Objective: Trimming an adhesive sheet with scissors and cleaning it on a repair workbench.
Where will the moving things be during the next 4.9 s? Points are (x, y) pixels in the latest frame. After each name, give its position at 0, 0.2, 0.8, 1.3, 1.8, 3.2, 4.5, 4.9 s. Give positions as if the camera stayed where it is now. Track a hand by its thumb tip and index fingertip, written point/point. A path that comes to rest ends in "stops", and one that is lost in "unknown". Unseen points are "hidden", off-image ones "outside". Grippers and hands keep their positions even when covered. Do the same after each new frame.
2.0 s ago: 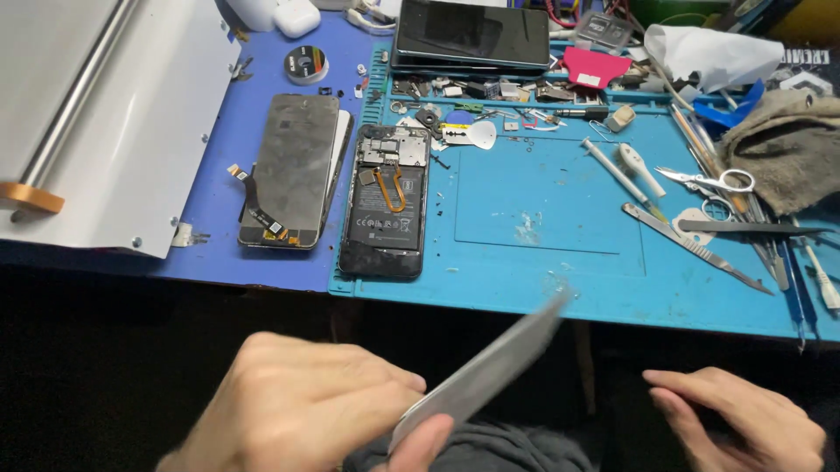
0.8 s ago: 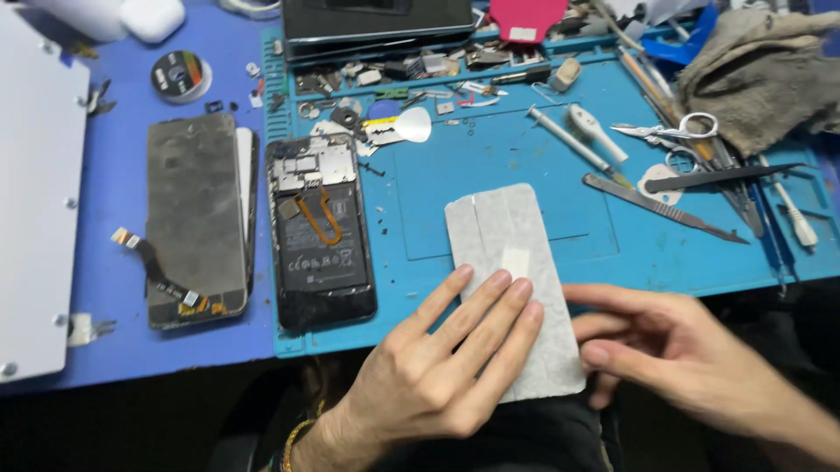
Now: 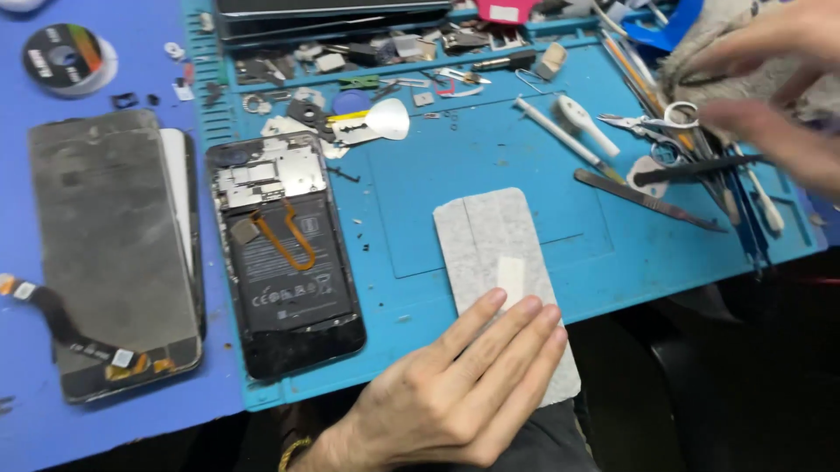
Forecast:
small white plastic pick with holes: (647, 177) (647, 177) (647, 177) (656, 180) (650, 155) (609, 257) (655, 269) (649, 260)
left hand: (537, 383)/(562, 339) (536, 382)/(561, 339) (542, 381)/(564, 341) (530, 358)/(547, 324) (541, 353)/(546, 331) (539, 342)/(540, 326) (537, 345)/(542, 327) (539, 351)/(547, 327)
right hand: (704, 112)/(679, 77) (658, 189)/(647, 158) (704, 89)/(703, 47) (695, 206)/(633, 169) (671, 159)/(651, 147) (636, 278)/(600, 252) (699, 315)/(655, 269) (678, 307)/(637, 253)

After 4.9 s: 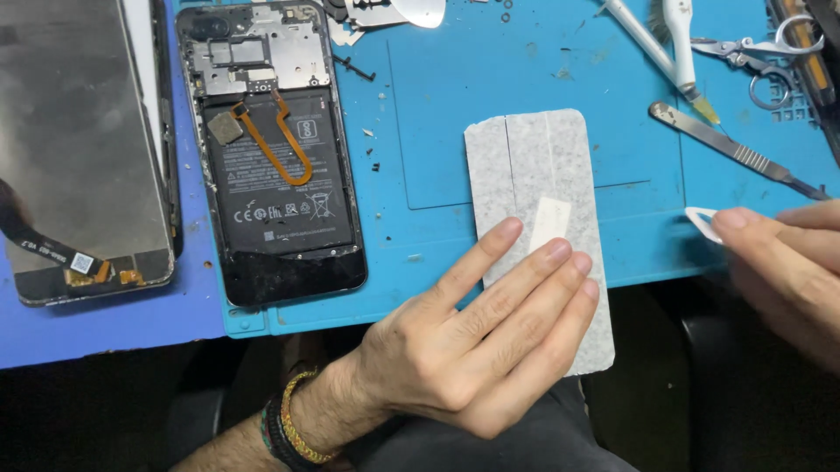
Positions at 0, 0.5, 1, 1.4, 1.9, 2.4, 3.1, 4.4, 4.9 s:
small white plastic pick with holes: (707, 224) (575, 221) (564, 221) (564, 253) (552, 128) (575, 255) (577, 241) (545, 279) (514, 125)
left hand: (576, 321)/(589, 292) (570, 350)/(596, 307) (563, 350)/(587, 308) (551, 364)/(583, 314) (557, 358)/(581, 321) (561, 364)/(585, 319) (563, 370)/(586, 326) (546, 395)/(581, 359) (543, 395)/(571, 363)
right hand: (737, 282)/(707, 214) (634, 299)/(571, 232) (636, 282)/(567, 215) (629, 308)/(568, 231) (589, 169)/(556, 138) (633, 314)/(577, 226) (643, 292)/(588, 208) (619, 328)/(549, 250) (577, 193)/(520, 162)

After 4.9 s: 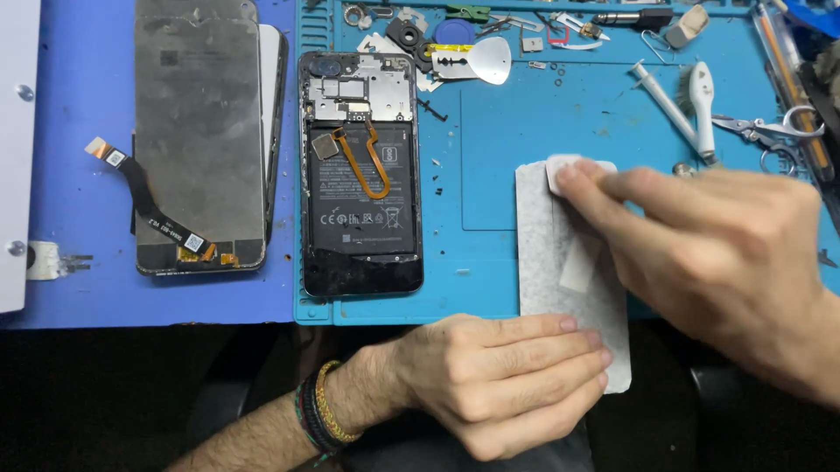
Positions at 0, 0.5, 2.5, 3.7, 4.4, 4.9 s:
white adhesive sheet: (572, 275) (578, 278) (609, 342) (596, 289) stops
small white plastic pick with holes: (566, 174) (571, 309) hidden (566, 200) (556, 287) (555, 196)
left hand: (580, 401)/(602, 379) (583, 406)/(609, 382) (620, 417)/(619, 403) (575, 399)/(597, 371) (576, 424)/(594, 400) (578, 420)/(588, 398)
right hand: (615, 235)/(568, 205) (652, 347)/(584, 282) unknown

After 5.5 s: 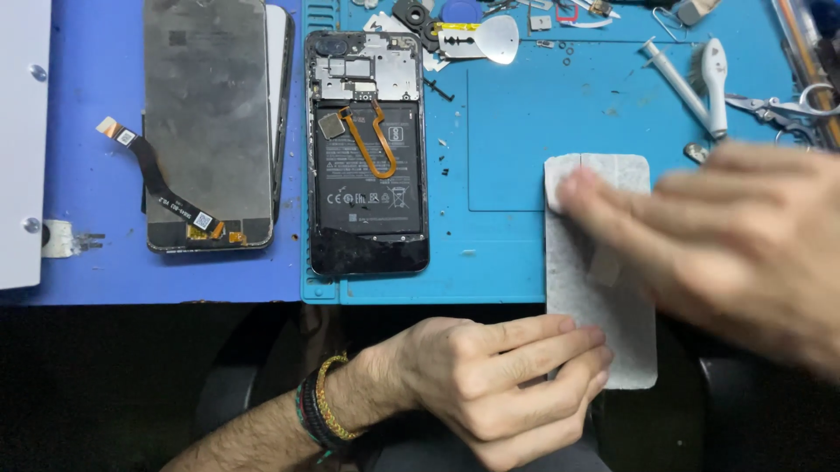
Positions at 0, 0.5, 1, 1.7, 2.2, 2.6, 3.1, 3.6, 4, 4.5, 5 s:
small white plastic pick with holes: (564, 187) (564, 177) (558, 288) (586, 167) (586, 216) (612, 261) (625, 175) (631, 192) (631, 244) (636, 197) (649, 203)
left hand: (584, 395)/(593, 380) (582, 398)/(595, 379) (588, 400)/(591, 387) (600, 389)/(591, 385) (597, 386)/(595, 381) (598, 391)/(590, 387) (608, 389)/(594, 387) stops
right hand: (612, 237)/(565, 187) (630, 268)/(573, 203) (636, 319)/(569, 255) (633, 252)/(582, 188) (653, 293)/(594, 226) (676, 312)/(615, 235) (657, 221)/(620, 183) (690, 298)/(631, 212) (683, 301)/(633, 233) (682, 262)/(638, 206) (694, 291)/(651, 223)

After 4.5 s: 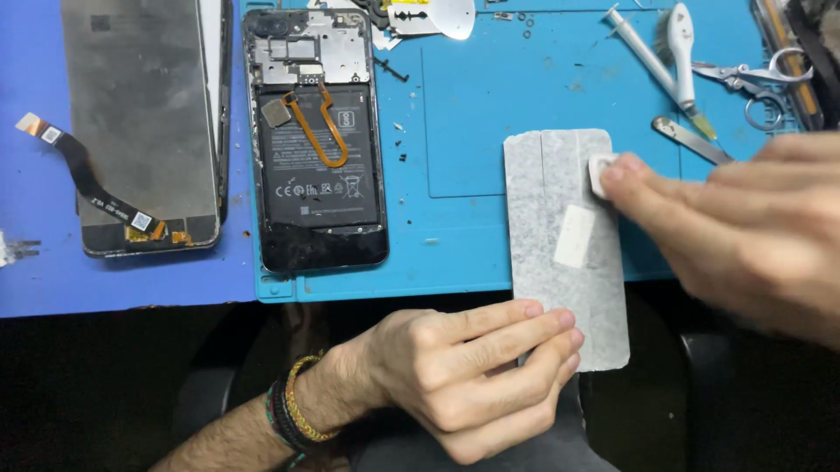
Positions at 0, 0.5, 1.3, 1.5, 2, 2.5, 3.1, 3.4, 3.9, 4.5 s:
small white plastic pick with holes: (605, 176) (618, 181) (546, 177) (519, 266) (522, 281) (544, 154) (535, 169) (553, 215) (552, 148) (528, 249)
left hand: (570, 373)/(560, 370) (574, 369)/(560, 371) (556, 388)/(565, 367) (550, 385)/(555, 373) (539, 396)/(560, 371) (545, 389)/(559, 370) (549, 393)/(562, 375) (554, 387)/(562, 370) (556, 380)/(560, 366) (548, 391)/(560, 372)
right hand: (653, 241)/(606, 184) (665, 270)/(620, 202) (620, 276)/(553, 205) (599, 298)/(530, 231) (599, 311)/(525, 239) (589, 206)/(536, 166) (600, 211)/(539, 166) (619, 261)/(548, 196) (576, 192)/(551, 160) (582, 272)/(526, 219)

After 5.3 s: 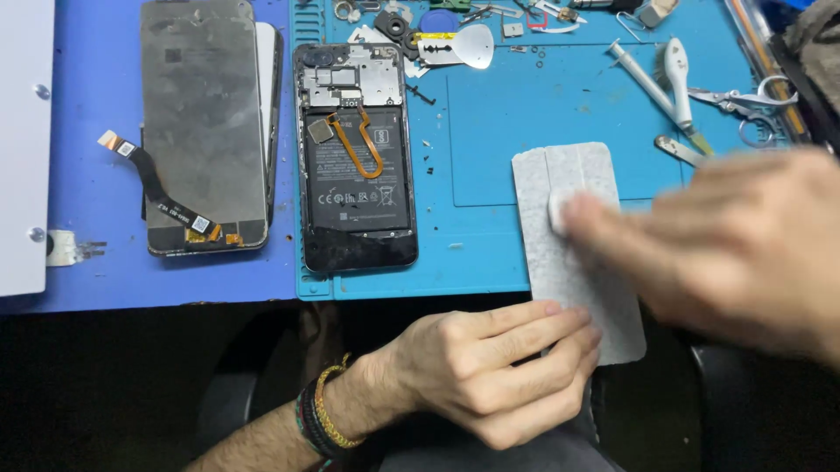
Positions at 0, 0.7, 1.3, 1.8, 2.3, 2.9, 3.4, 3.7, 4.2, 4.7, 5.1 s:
white adhesive sheet: (577, 253) (573, 249) (573, 249) (576, 254) (574, 256) (571, 249) (573, 251) (571, 250) (580, 252) (613, 278) (618, 278)
small white plastic pick with holes: (566, 212) (563, 239) (592, 213) (609, 281) (620, 288) (548, 288) (542, 309) (534, 302) (578, 140) (702, 187) (728, 174)
left hand: (576, 374)/(581, 364) (566, 379)/(592, 354) (569, 378)/(575, 360) (576, 379)/(573, 368) (575, 380)/(575, 369) (564, 381)/(573, 357) (567, 374)/(570, 361) (564, 372)/(565, 358) (579, 370)/(577, 365) (565, 328)/(669, 282) (535, 319)/(655, 245)
right hand: (596, 222)/(575, 211) (620, 278)/(573, 233) (651, 306)/(595, 244) (671, 330)/(606, 268) (694, 335)/(619, 262) (618, 326)/(553, 270) (611, 338)/(544, 279) (604, 327)/(536, 274) (625, 159)/(601, 129) (730, 207)/(728, 173) (759, 180)/(758, 147)

